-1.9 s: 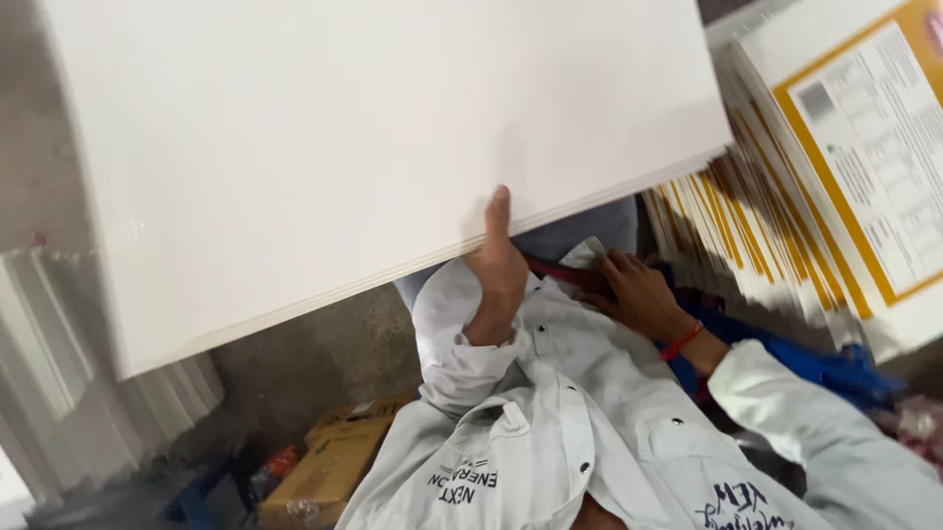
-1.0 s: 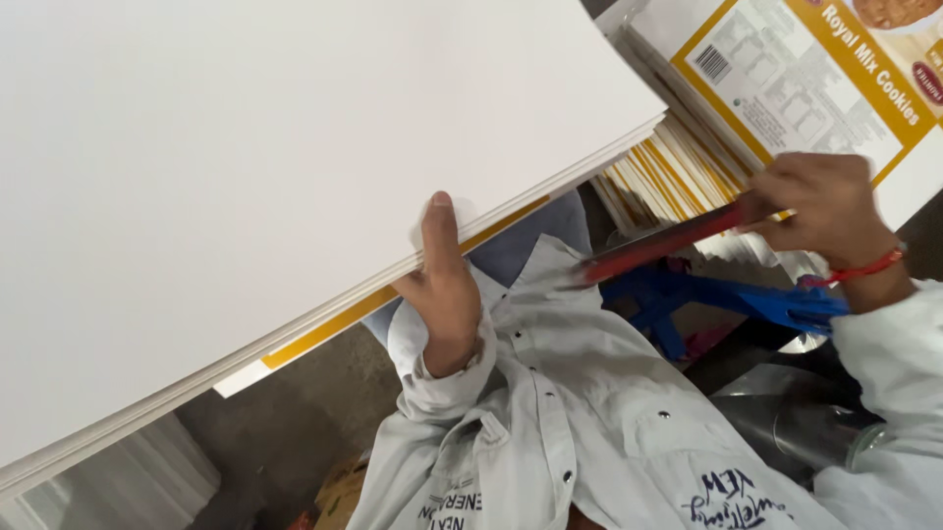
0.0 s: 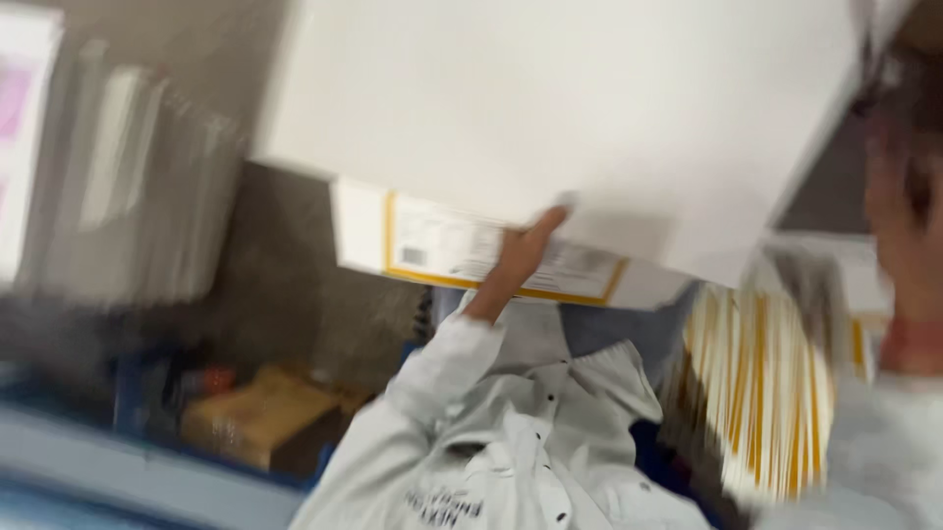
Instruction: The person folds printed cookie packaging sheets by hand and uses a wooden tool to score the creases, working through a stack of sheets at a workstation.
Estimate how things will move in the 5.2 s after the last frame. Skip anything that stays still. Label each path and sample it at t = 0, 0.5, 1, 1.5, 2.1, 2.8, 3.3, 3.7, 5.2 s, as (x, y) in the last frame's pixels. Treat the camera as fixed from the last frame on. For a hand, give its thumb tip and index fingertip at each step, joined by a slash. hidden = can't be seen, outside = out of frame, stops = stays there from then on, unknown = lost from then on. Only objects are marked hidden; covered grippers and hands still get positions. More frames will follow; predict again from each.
red blade tool with wooden handle: (661, 375) (609, 340) stops
bundle of printed cookie packaging sheets: (560, 132) (610, 130) (632, 152) (603, 127) (675, 87) (667, 99) (699, 99) (655, 126) (886, 463)
left hand: (561, 218)/(566, 216) (666, 246)/(665, 240) (770, 337)/(776, 316) (399, 134)/(398, 152) (427, 147)/(457, 146) (450, 75)/(461, 104) (467, 85)/(460, 87) (454, 158)/(452, 130) outside/(936, 295)

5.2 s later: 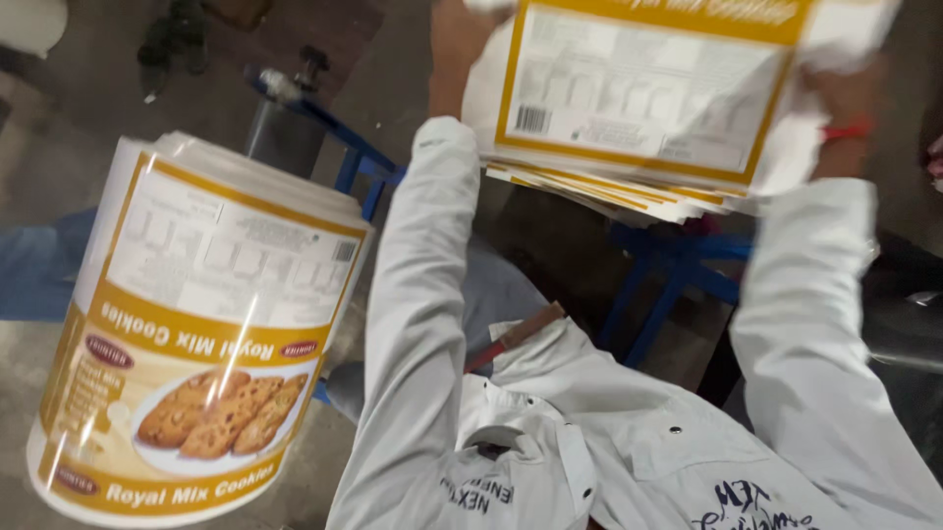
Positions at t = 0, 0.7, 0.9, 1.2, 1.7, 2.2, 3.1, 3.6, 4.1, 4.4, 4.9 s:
red blade tool with wooden handle: (516, 336) (516, 336) (516, 336) (496, 321) (512, 305) (386, 211) (355, 214) (307, 320) (324, 210) (314, 183) (261, 289)
bundle of printed cookie packaging sheets: (656, 81) (643, 81) (595, 112) (451, 204) stops
bundle of printed cookie packaging sheets: hidden hidden hidden hidden hidden (205, 335) (166, 292) (191, 295) (155, 309) (163, 311) (147, 318)
roll of laminated cookie packaging: (199, 331) (199, 331) (199, 331) (209, 321) (216, 331) (250, 355) (253, 321) (242, 320) (237, 317) (243, 335) (228, 317)
left hand: outside (332, 152)/(341, 147) (195, 308)/(194, 299) (154, 323)/(115, 324) (114, 317)/(103, 310) (230, 362)/(186, 356) (130, 311)/(105, 312) (245, 286)/(149, 290) (157, 302)/(125, 307) (181, 308)/(116, 304) (154, 333)/(113, 327)
right hand: (802, 81)/(865, 72) (779, 56)/(816, 38) unknown

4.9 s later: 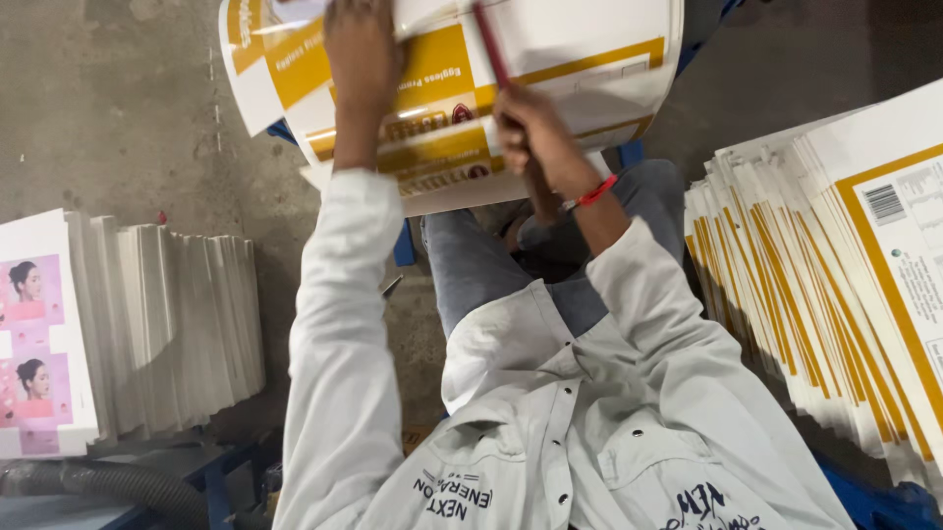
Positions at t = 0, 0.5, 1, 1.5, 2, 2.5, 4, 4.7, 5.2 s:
red blade tool with wooden handle: (510, 103) (539, 145) (642, 79) (535, 120) (524, 138) (632, 63) (656, 72) (646, 65) (545, 140)
bundle of printed cookie packaging sheets: (413, 22) (437, 40) (418, 34) (411, 25) (425, 45) (406, 20) (428, 22) (423, 14) (441, 35)
roll of laminated cookie packaging: (479, 96) (479, 130) (463, 124) (468, 101) (472, 127) (461, 108) (471, 114) (475, 104) (489, 123)
left hand: (403, 38)/outside (449, 101)/(420, 27) (418, 58)/outside (422, 50)/outside (442, 78)/(411, 13) (409, 34)/outside (438, 46)/outside (422, 26)/outside (451, 102)/(412, 27)
right hand: (507, 93)/(509, 113) (542, 101)/(531, 111) (634, 61)/(625, 75) (534, 112)/(534, 133) (521, 100)/(520, 117) (628, 48)/(621, 68) (648, 56)/(637, 71) (641, 46)/(633, 67) (528, 111)/(531, 130)

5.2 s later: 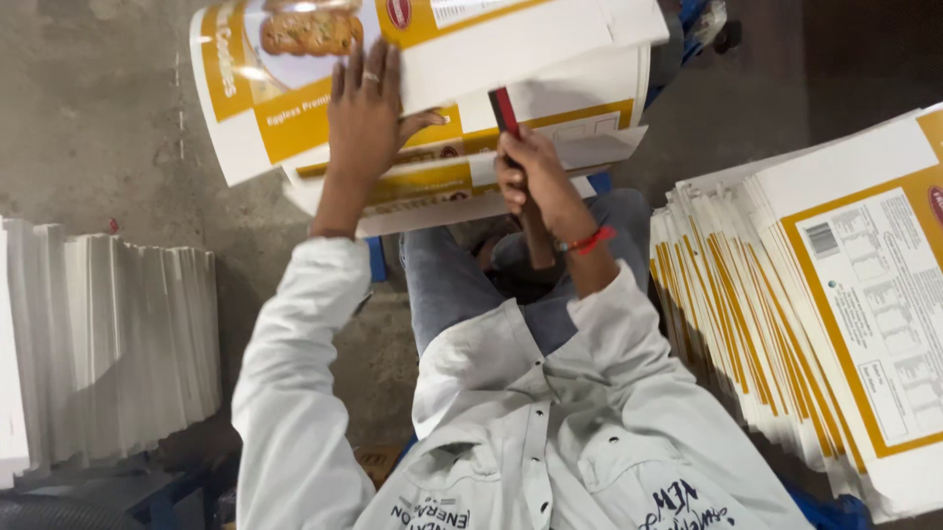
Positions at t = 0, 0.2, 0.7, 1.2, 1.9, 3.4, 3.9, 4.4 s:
red blade tool with wooden handle: (520, 169) (537, 154) (532, 160) (603, 117) (539, 226) (546, 350) stops
bundle of printed cookie packaging sheets: (420, 62) (416, 58) (427, 58) (385, 2) (425, 89) (487, 109) (478, 108) (473, 113)
roll of laminated cookie packaging: (464, 147) (460, 152) (468, 151) (453, 114) (476, 172) hidden hidden hidden
left hand: (427, 126)/(392, 53) (407, 75)/(400, 23) (404, 90)/(410, 50) (381, 37)/outside (402, 117)/(411, 74) (342, 196)/(277, 173) (344, 213)/(352, 205) (328, 299)/(358, 241)
right hand: (503, 139)/(506, 157) (532, 118)/(532, 133) (518, 143)/(514, 158) (592, 105)/(585, 121) (536, 232)/(530, 238) (613, 180)/(626, 156) (639, 215)/(634, 185) (584, 239)/(590, 224)

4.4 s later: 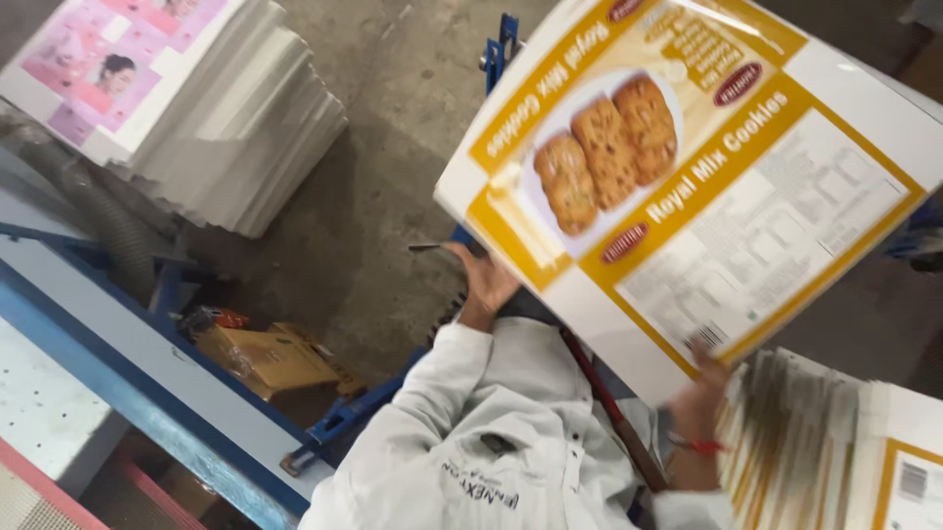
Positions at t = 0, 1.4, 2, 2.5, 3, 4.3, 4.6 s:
red blade tool with wooden handle: (611, 405) (611, 405) (611, 405) (611, 405) (611, 405) (644, 448) (693, 486)
bundle of printed cookie packaging sheets: (685, 191) (678, 182) (623, 209) (697, 186) (735, 211) (688, 207) (665, 229)
left hand: (450, 240)/(505, 216) (430, 208)/(436, 202) (333, 211)/(352, 226) (418, 118)/(432, 127) (560, 154)/(547, 138) (691, 333)/(685, 325) (702, 329)/(699, 321)
right hand: (692, 348)/(701, 341) (613, 288)/(620, 270) (866, 338)/(853, 301) unknown

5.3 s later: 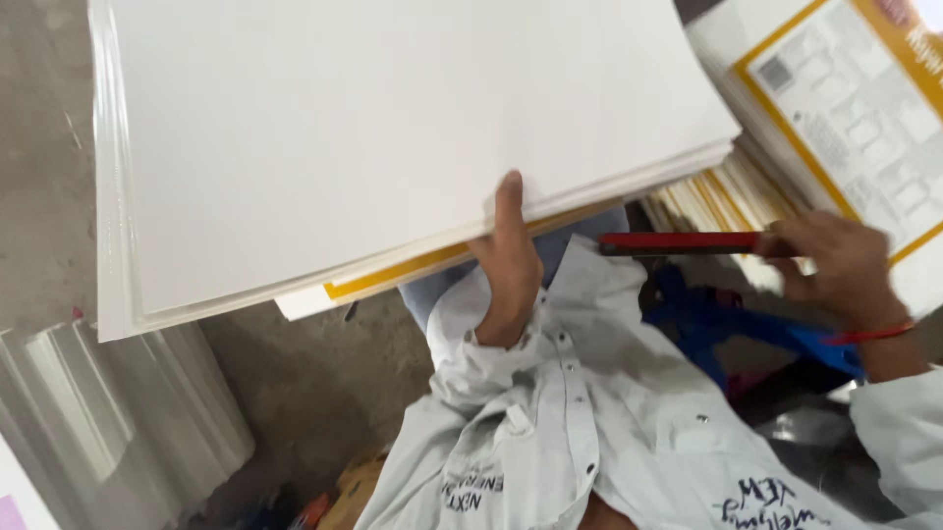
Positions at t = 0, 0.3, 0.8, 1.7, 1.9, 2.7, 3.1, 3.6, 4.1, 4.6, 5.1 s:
red blade tool with wooden handle: (722, 243) (693, 50) outside (563, 291) (566, 298) (561, 283) stops
bundle of printed cookie packaging sheets: (405, 132) (402, 89) (400, 83) (391, 80) (424, 80) (500, 90) (452, 73) (446, 79) (444, 90) (461, 121) (449, 108)
left hand: (514, 185)/(505, 171) (518, 182)/(516, 170) (474, 192)/(473, 182) (442, 183)/(444, 178) (474, 188)/(474, 174) (507, 244)/(519, 222) (313, 220)/(303, 195) (306, 238)/(287, 236) (280, 192)/(298, 216) (279, 215)/(262, 195) (264, 193)/(243, 197)
right hand: (784, 237)/(787, 231) (691, 55)/(705, 43) outside (603, 291)/(586, 279) (598, 292)/(584, 274) (936, 59)/outside (424, 255)/(388, 213) (508, 146)/(522, 104) outside (637, 83)/(657, 38) (607, 73)/(645, 21)

